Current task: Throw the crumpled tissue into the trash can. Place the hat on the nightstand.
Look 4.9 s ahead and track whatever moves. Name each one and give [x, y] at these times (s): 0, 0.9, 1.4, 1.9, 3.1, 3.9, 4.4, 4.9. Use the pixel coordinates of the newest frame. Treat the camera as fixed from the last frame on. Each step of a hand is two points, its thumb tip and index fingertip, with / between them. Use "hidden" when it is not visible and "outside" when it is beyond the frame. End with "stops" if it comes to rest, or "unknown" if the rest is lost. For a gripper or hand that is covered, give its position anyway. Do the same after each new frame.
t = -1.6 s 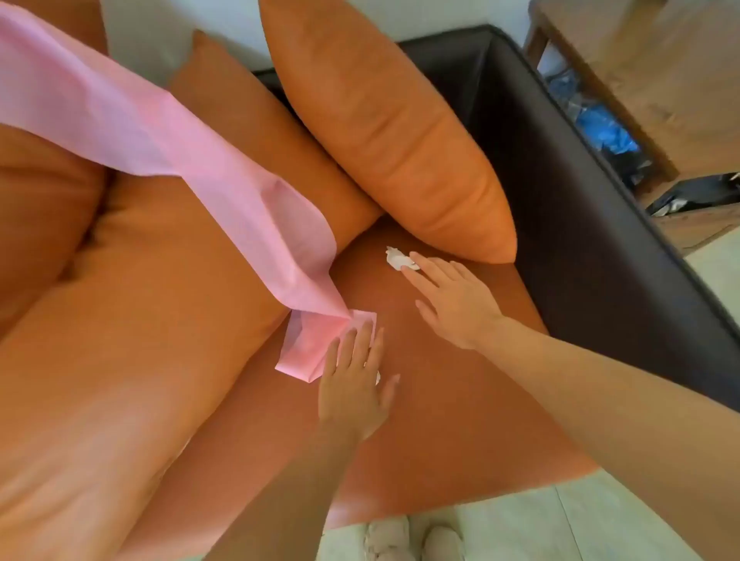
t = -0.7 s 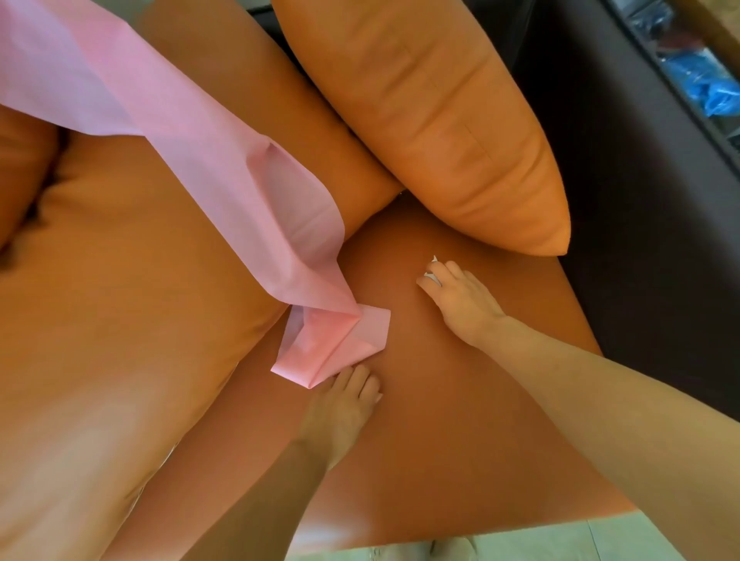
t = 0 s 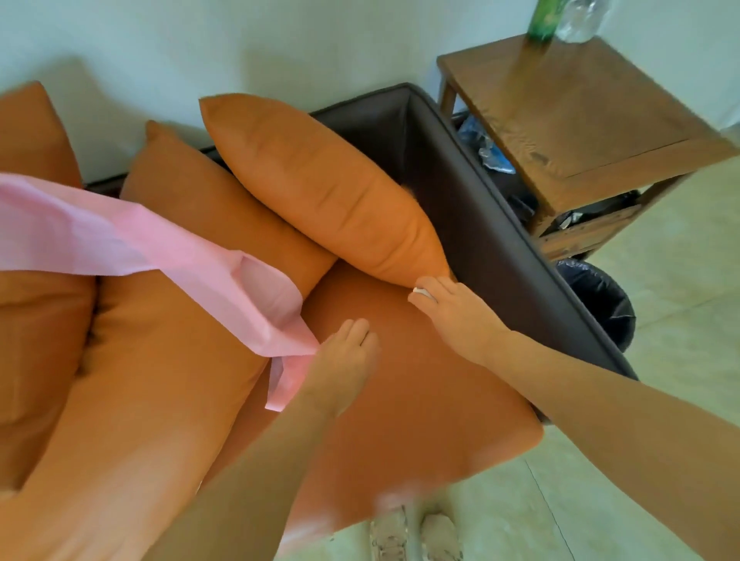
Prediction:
crumpled white tissue: [421, 291] [703, 225] [645, 264] hidden hidden hidden hidden hidden
left hand: [363, 359]/[363, 358] [631, 256]/[641, 250] [634, 272]/[619, 254] [627, 267]/[616, 227] [506, 357]/[465, 304] [229, 488]/[169, 445] outside outside
right hand: [455, 325]/[422, 304] [695, 267]/[673, 241] [631, 286]/[616, 256] [632, 273]/[615, 240] [532, 331]/[504, 294] [271, 422]/[239, 396] [135, 519]/[102, 502] outside

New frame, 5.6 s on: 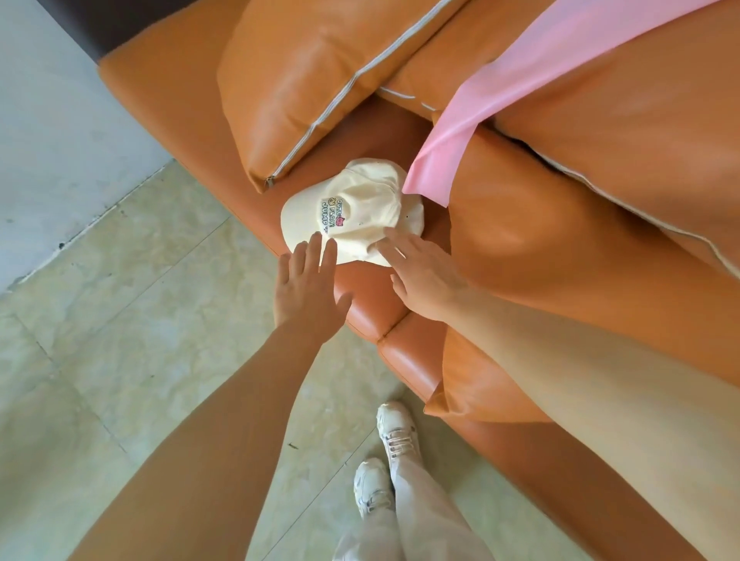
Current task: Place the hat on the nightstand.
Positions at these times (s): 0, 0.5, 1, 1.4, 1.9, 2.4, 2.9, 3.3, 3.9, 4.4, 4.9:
cream baseball cap: [353, 213] [353, 213] [353, 208] [356, 228] [350, 266] [443, 291] outside outside hidden hidden outside
left hand: [352, 285]/[327, 234] [347, 255]/[330, 205] [317, 237]/[339, 226] [318, 265]/[333, 261] [300, 278]/[320, 277] [383, 311]/[407, 320] outside outside unknown
right hand: [398, 274]/[382, 247] [399, 243]/[378, 220] [403, 249]/[384, 243] [394, 250]/[375, 254] [396, 300]/[372, 281] [517, 355]/[492, 336] outside outside unknown

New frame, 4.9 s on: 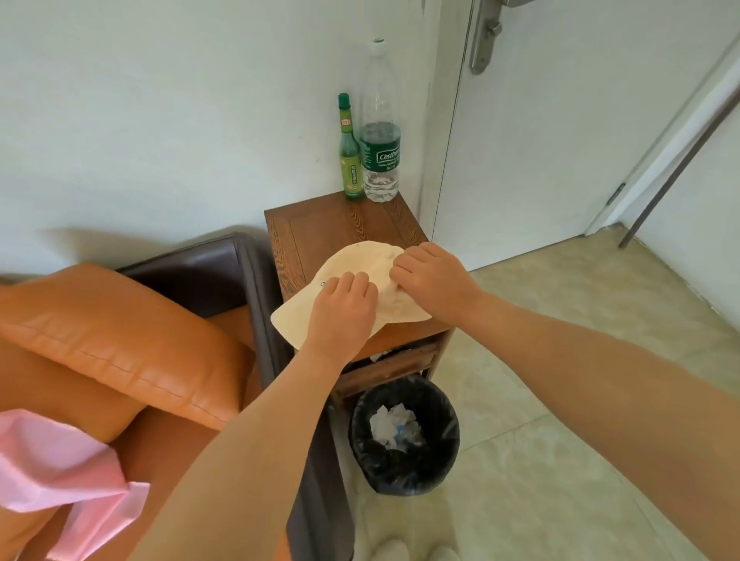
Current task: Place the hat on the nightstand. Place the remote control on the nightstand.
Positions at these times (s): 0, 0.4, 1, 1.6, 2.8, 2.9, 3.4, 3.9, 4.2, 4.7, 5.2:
cream baseball cap: [358, 289] [367, 257] [369, 246] [385, 245] [389, 238] [388, 237] [388, 237] [388, 237] [388, 237] hidden hidden
left hand: [358, 308]/[358, 308] [364, 276]/[371, 269] [361, 260]/[360, 250] [384, 252]/[363, 238] [395, 244]/[365, 244] [394, 242]/[364, 238] [341, 264]/[310, 246] [195, 387]/[156, 356] [82, 490]/[25, 472] outside outside
right hand: [411, 274]/[405, 280] [410, 238]/[404, 242] [412, 226]/[402, 229] [399, 245]/[399, 244] [400, 222]/[392, 220] [400, 221]/[393, 218] [356, 243]/[346, 234] [222, 346]/[212, 326] [111, 435]/[104, 414] outside outside

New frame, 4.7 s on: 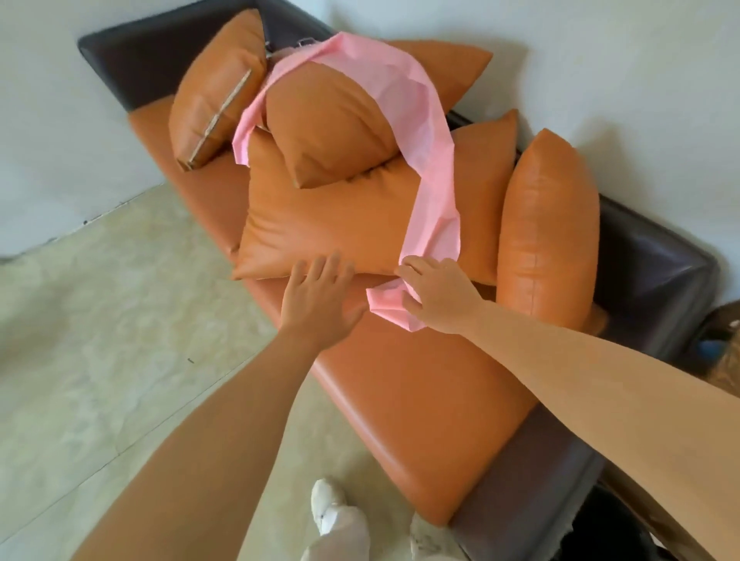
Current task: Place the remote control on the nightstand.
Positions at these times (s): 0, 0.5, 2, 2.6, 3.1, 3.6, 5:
small black remote control: hidden [304, 42] [304, 42] [304, 42] [308, 46] [305, 41] [356, 198]
left hand: [360, 307]/[342, 265] [232, 239]/[214, 201] [215, 70]/[216, 52] [267, 44]/[271, 31] [302, 51]/[310, 39] [301, 48]/[313, 29] [340, 204]/[368, 184]
right hand: [408, 292]/[406, 278] [267, 230]/[273, 221] [241, 74]/[246, 69] [285, 47]/[294, 41] [302, 50]/[316, 42] [300, 46]/[310, 31] [340, 207]/[365, 188]

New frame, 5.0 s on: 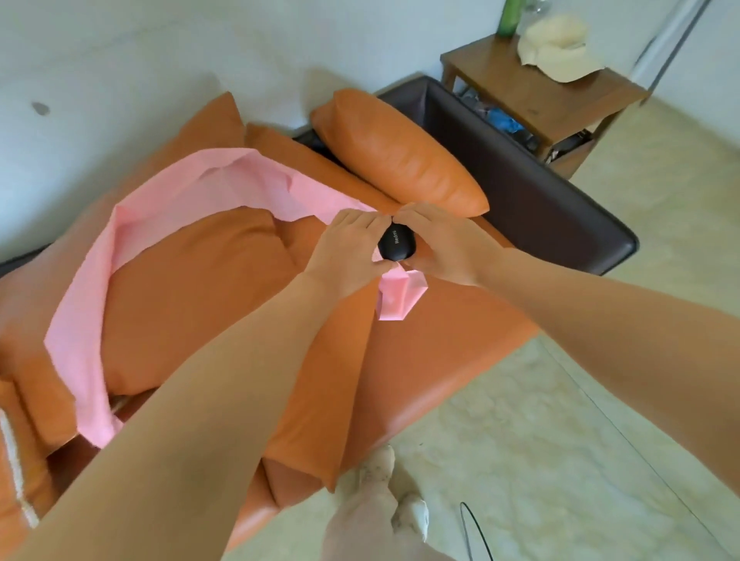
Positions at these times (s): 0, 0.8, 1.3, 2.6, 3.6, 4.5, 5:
small black remote control: [397, 242] [563, 140] [606, 96] [493, 38] [484, 39] [490, 32] [489, 34]
left hand: [388, 265]/[381, 228] [552, 157]/[556, 121] [596, 113]/[598, 80] [485, 54]/[486, 47] [478, 53]/[473, 43] [491, 49]/[483, 47] [486, 50]/[476, 47]
right hand: [406, 258]/[397, 225] [570, 155]/[568, 123] [615, 109]/[612, 81] [494, 40]/[497, 29] [495, 49]/[492, 40] [498, 47]/[491, 34] [502, 43]/[490, 30]

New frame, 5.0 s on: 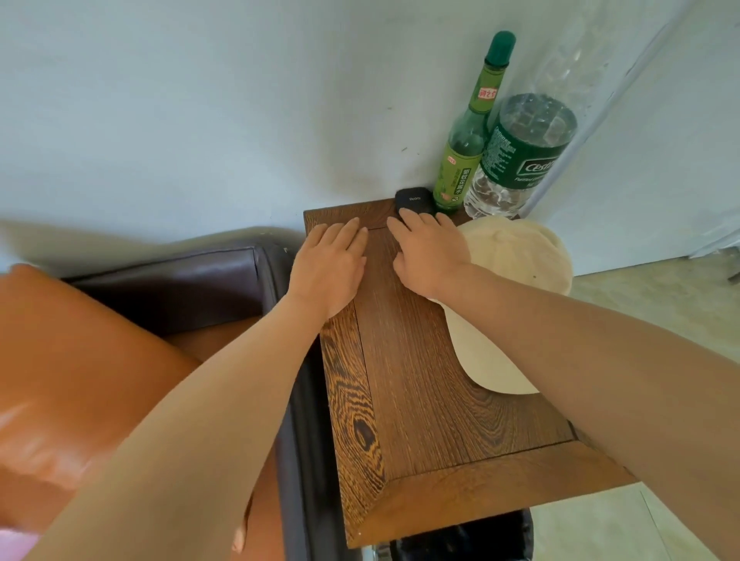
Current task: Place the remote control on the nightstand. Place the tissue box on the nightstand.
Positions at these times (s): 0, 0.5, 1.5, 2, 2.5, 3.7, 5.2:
left hand: [361, 255]/[356, 232] [146, 379]/[124, 330] outside unknown
right hand: [396, 250]/[391, 211] [195, 361]/[193, 305] outside unknown

